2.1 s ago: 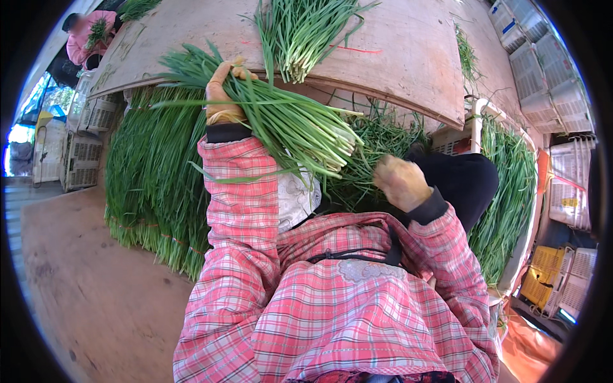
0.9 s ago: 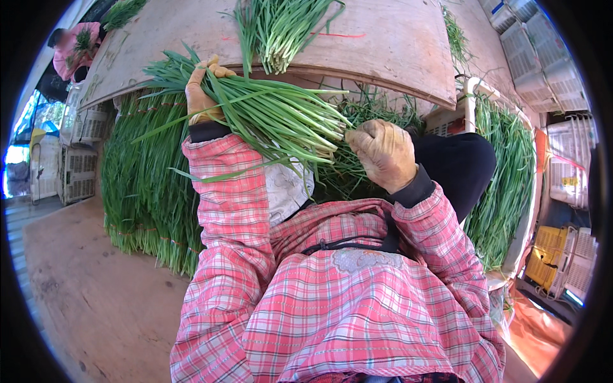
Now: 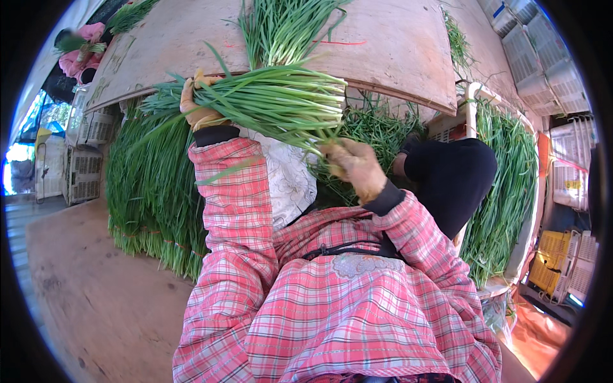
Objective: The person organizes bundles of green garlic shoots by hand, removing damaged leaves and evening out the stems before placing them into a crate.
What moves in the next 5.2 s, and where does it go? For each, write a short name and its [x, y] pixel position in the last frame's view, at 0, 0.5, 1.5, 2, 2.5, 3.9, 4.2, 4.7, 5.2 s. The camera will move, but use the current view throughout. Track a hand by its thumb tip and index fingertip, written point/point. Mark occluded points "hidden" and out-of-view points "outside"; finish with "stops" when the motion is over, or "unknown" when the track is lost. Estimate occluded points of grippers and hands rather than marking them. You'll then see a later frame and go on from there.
left hand: [188, 83]/[199, 76] [181, 87]/[187, 85] [194, 79]/[209, 77] [201, 75]/[207, 80] [223, 70]/[231, 73] [212, 69]/[220, 70] [199, 76]/[207, 77] stops
right hand: [328, 149]/[321, 149] [359, 162]/[375, 129] [364, 156]/[362, 159] [352, 145]/[358, 146] [304, 139]/[311, 123] [314, 140]/[312, 141] [369, 176]/[372, 173] [340, 167]/[339, 164] [317, 129]/[309, 115]

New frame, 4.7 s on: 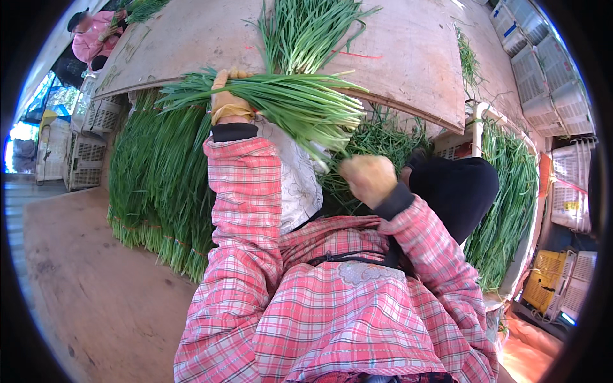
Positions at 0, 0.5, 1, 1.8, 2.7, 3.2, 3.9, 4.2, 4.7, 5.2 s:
bunch of green garlic shoots: [268, 98] [271, 96] [272, 100] [268, 109] [261, 118] [250, 133] [242, 134] [250, 133] [257, 129] [256, 137]
left hand: [222, 72]/[233, 72] [223, 70]/[232, 72] [219, 73]/[228, 72] [219, 74]/[225, 69] [201, 84]/[208, 78] [176, 100]/[183, 85] [171, 108]/[176, 92] [175, 103]/[180, 90] [186, 94]/[191, 93] [185, 101]/[193, 91]
right hand: [351, 176]/[351, 173] [335, 136]/[330, 122] [358, 141]/[371, 119] [345, 146]/[356, 146] [354, 163]/[369, 136] [373, 204]/[372, 197] [387, 178]/[387, 142] [332, 168]/[327, 166] [319, 149]/[305, 142] [368, 185]/[371, 177]

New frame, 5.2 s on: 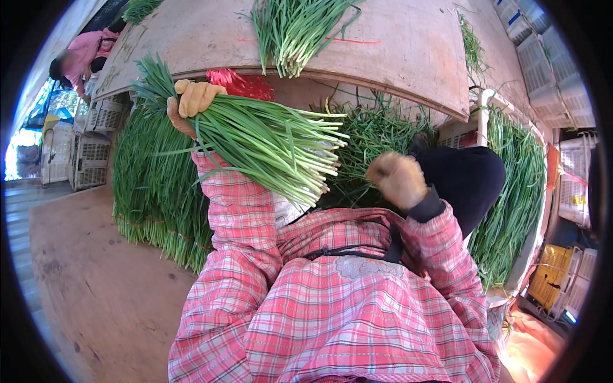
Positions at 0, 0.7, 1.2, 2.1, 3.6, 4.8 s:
left hand: [172, 102]/[178, 91] [170, 103]/[176, 97] [163, 110]/[170, 104] [167, 107]/[174, 89] [176, 99]/[180, 81] [184, 93]/[193, 75]
right hand: [364, 176]/[368, 168] [346, 156]/[336, 156] [390, 167]/[391, 164] [346, 173]/[348, 167] [318, 148]/[309, 131] [310, 137]/[311, 125]

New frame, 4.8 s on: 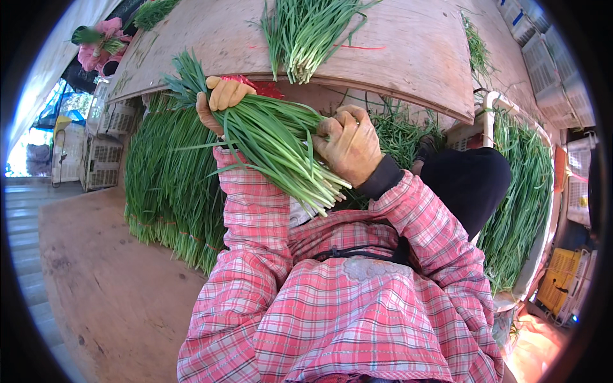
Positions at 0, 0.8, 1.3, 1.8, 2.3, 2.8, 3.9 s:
bunch of green garlic shoots: [263, 132] [270, 130] [246, 133] [256, 133] [259, 133] [269, 126] [264, 135]
left hand: [199, 97]/[208, 80] [205, 93]/[216, 79] [178, 114]/[180, 105] [186, 106]/[189, 98] [194, 101]/[202, 90] [210, 87]/[222, 83] [208, 104]/[220, 97]
right hand: [321, 140]/[321, 129] [340, 139]/[344, 138] [427, 166]/[428, 166] [353, 157]/[352, 152] [344, 148]/[340, 151] [343, 149]/[342, 146] [389, 172]/[398, 177]

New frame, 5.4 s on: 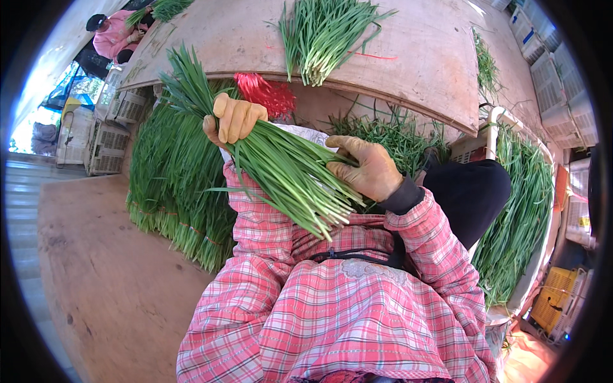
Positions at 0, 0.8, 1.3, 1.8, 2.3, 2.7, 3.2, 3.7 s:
bunch of green garlic shoots: [266, 156] [255, 150] [249, 152] [252, 148] [235, 142] [307, 76] [411, 104] [380, 107]
left hand: [206, 121]/[214, 121] [197, 118]/[205, 116] [184, 123]/[191, 121] [211, 121]/[224, 119] [192, 116]/[202, 108] [322, 51]/[331, 45] [380, 45]/[395, 58] [369, 154]/[377, 159]
right hand: [333, 167]/[331, 143] [353, 156]/[346, 159] [360, 170]/[363, 160] [358, 165]/[355, 160] [404, 182]/[414, 171] [326, 178]/[351, 102] [402, 123]/[390, 110] [382, 123]/[380, 122]

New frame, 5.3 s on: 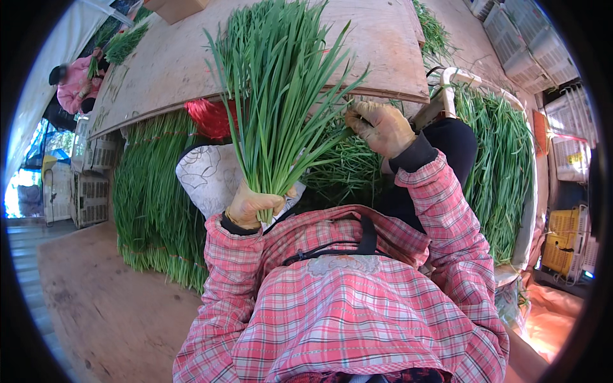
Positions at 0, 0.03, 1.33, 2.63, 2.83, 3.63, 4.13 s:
bunch of green garlic shoots: [276, 120] [278, 120] [288, 122] [297, 121] [293, 126] [282, 121] [285, 124]
left hand: [279, 201]/[288, 169] [278, 202]/[288, 169] [285, 212]/[293, 183] [288, 213]/[297, 184] [285, 211]/[295, 183] [277, 209]/[289, 177] [278, 213]/[292, 187]
right hand: [351, 123]/[351, 115] [351, 121]/[350, 114] [329, 76]/[330, 78] [339, 72]/[333, 52] [336, 87]/[335, 84] [322, 79]/[321, 74] [301, 88]/[307, 92]

